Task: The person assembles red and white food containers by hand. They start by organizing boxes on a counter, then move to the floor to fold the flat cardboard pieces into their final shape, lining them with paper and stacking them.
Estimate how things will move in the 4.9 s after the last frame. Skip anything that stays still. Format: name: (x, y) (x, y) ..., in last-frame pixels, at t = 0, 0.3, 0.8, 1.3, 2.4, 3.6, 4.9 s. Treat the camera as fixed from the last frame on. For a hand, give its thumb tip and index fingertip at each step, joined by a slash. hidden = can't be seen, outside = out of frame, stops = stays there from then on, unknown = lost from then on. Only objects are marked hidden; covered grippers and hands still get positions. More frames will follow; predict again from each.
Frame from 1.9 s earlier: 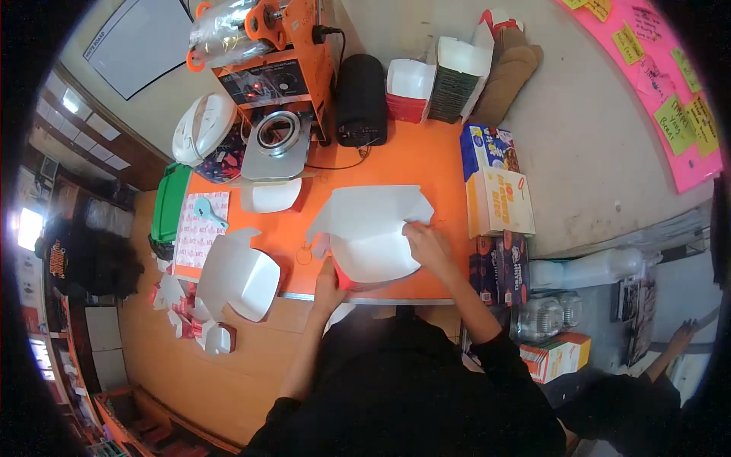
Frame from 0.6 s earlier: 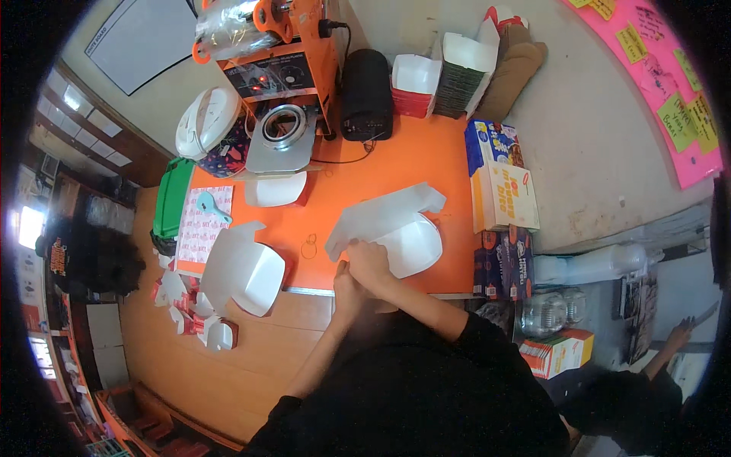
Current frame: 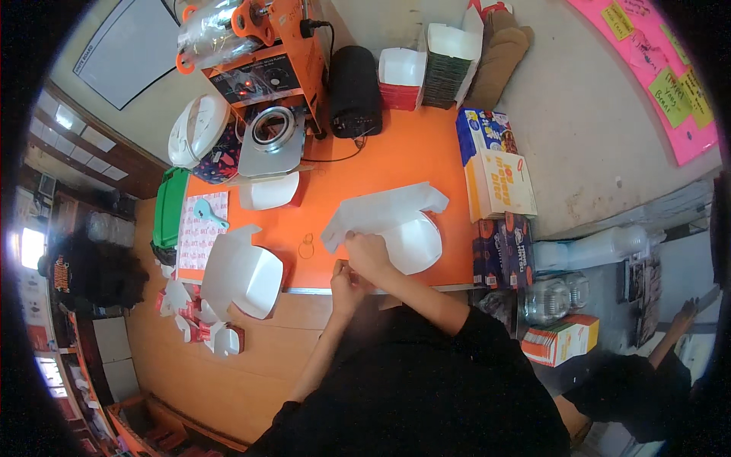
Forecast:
red and white food box: (391, 232) (391, 232) (391, 228) (396, 235) (381, 238) (354, 288) (319, 247)
red and white food box: (272, 191) (272, 191) (272, 191) (272, 191) (272, 191) (265, 189) (381, 122)
left hand: (362, 276)/(359, 269) (369, 275)/(360, 265) (371, 274)/(359, 255) (374, 277)/(364, 264) (348, 242)/(343, 243) (329, 316)/(308, 294) (290, 268)/(284, 249)
right hand: (353, 252)/(355, 246) (353, 253)/(355, 245) (370, 278)/(369, 261) (359, 274)/(365, 269) (418, 233)/(421, 227) (291, 176)/(294, 175) (374, 168)/(373, 160)

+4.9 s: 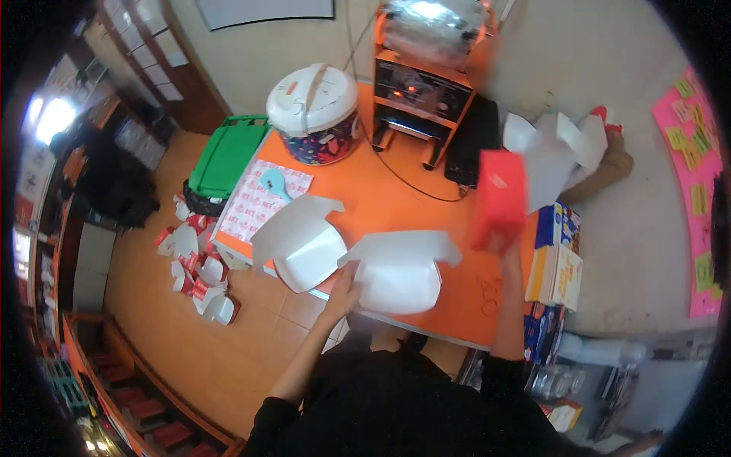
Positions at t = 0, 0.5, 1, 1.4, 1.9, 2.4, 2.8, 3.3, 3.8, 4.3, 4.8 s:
red and white food box: (512, 194) (417, 258) (427, 254) (423, 251) (424, 249) (428, 259) (422, 261) (419, 261) (427, 266) (434, 274) hidden
red and white food box: (303, 244) (303, 244) (303, 244) (303, 244) (303, 244) (303, 244) (303, 244) (303, 244) (304, 242) (330, 302) (424, 245)
left hand: (360, 283)/(360, 261) (379, 282)/(375, 261) (386, 283)/(382, 262) (391, 284)/(377, 256) (394, 292)/(376, 257) (392, 290)/(365, 252) (385, 285)/(376, 263) (383, 251)/(380, 253) (294, 281)/(283, 264) (290, 333)/(281, 318) (385, 274)/(375, 234)
right hand: (481, 226)/(480, 218) (450, 265)/(456, 248) (393, 264)/(406, 255) (379, 269)/(385, 262) (381, 268)/(387, 259) (388, 267)/(392, 259) (436, 260)/(451, 257) (458, 261)/(458, 264) (400, 278)/(408, 279) (370, 273)/(374, 249) (442, 263)/(449, 248)

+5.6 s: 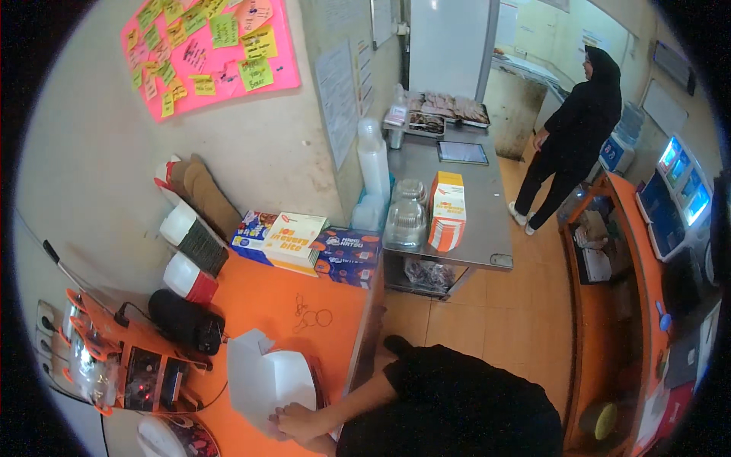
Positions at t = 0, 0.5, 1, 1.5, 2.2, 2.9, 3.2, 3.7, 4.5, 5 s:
red and white food box: (274, 383) (276, 388) (275, 387) (277, 385) (283, 392) (288, 404) outside outside stops
bunch of rubber bands: (311, 315) (311, 315) (311, 315) (311, 315) (311, 315) (310, 315) (287, 355) (297, 380) (298, 371) hidden
left hand: (303, 410)/(278, 414) (313, 419)/(288, 421) (308, 420)/(287, 421) (317, 418)/(289, 421) (275, 419)/(278, 418) (314, 430)/(313, 430) outside (306, 443)/(299, 455) (302, 365)/(298, 368) (319, 405)/(314, 402)
right hand: (277, 427)/(278, 421) (284, 432)/(286, 433) (283, 434)/(279, 431) (287, 430)/(281, 426) (290, 357)/(289, 351) (303, 319)/(296, 300) (286, 365)/(273, 351) (251, 380)/(247, 382) (299, 373)/(278, 372) (272, 356)/(279, 352)

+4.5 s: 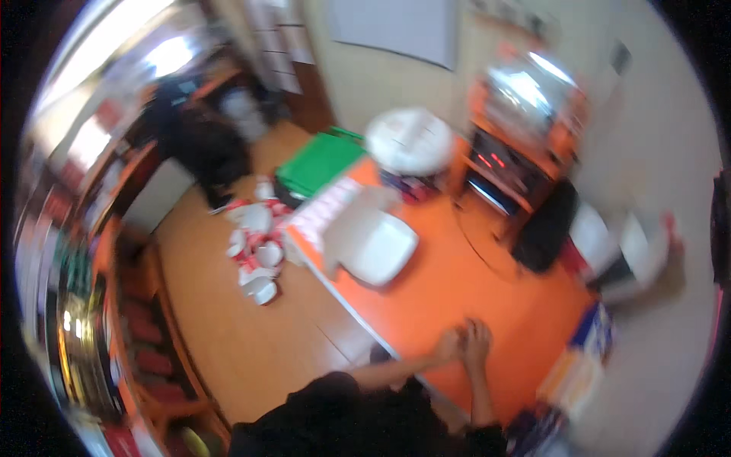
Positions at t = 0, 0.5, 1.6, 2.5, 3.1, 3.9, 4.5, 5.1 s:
left hand: (469, 346)/(469, 339) (425, 346)/(430, 341) (152, 310)/(152, 303) (123, 335)/(122, 329) (110, 314)/(109, 311) (112, 270)/(114, 265) (121, 242)/(122, 240) (132, 189)/(132, 189)
right hand: (464, 341)/(475, 322) (490, 317)/(491, 325) (150, 310)/(152, 309) (117, 331)/(118, 334) (101, 317)/(102, 318) (107, 268)/(108, 266) (110, 240)/(111, 240) (125, 187)/(126, 187)

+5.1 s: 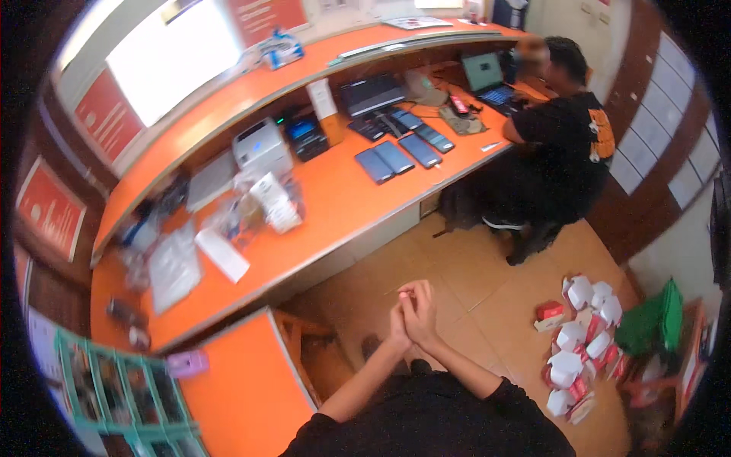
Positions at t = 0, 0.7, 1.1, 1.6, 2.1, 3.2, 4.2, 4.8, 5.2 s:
red and white Si Paman box: hidden (581, 396) (581, 396) (581, 396) (581, 396) (581, 396) (585, 399) (603, 395) (593, 393)
left hand: (408, 287)/(405, 286) (341, 175)/(337, 174) (411, 182)/(409, 179) (510, 360)/(508, 354) (547, 404)/(541, 395) outside (576, 417)/(573, 403) (598, 412)/(604, 397) (589, 412)/(595, 399)
right hand: (405, 293)/(406, 290) (427, 341)/(430, 343) (383, 418)/(383, 416) (486, 440)/(483, 439) (521, 445)/(515, 443) unknown

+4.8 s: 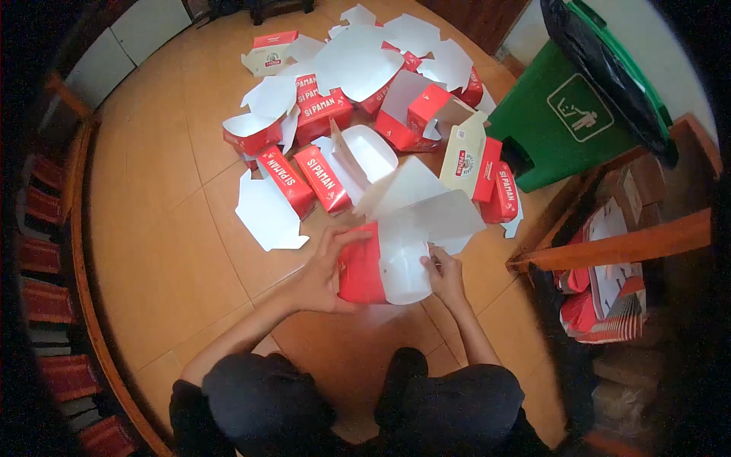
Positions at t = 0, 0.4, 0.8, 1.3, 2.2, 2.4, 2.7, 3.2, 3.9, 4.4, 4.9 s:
red and white Si Paman box: (400, 246) (389, 249) (372, 269) (335, 282) hidden hidden hidden hidden hidden hidden hidden
red and white Si Paman box: (364, 154) (364, 154) (364, 154) (364, 154) (374, 244) (376, 240) (378, 240) (385, 243) (377, 244) (384, 249) (385, 245)
red and white Si Paman box: (278, 194) (278, 194) (278, 194) (278, 194) (278, 194) (278, 194) (278, 194) (278, 194) (278, 194) (278, 194) (249, 211)
left hand: (363, 305)/(370, 233) (347, 299)/(359, 248) (336, 284)/(338, 259) (304, 309)/(304, 284) (351, 284)/(344, 261) (348, 286)/(339, 264) (347, 282)/(338, 257) (360, 292)/(344, 257) (337, 261)/(333, 240) (315, 253)/(309, 242) (266, 247)/(268, 249)
right hand: (424, 258)/(426, 247) (430, 264)/(428, 249) (410, 274)/(413, 268) (396, 189)/(392, 178) (340, 282)/(340, 270) (343, 272)/(346, 264) (342, 268)/(352, 264) (347, 267)/(354, 260) (412, 241)/(418, 242) (421, 248)/(425, 249) (422, 257)/(421, 262)

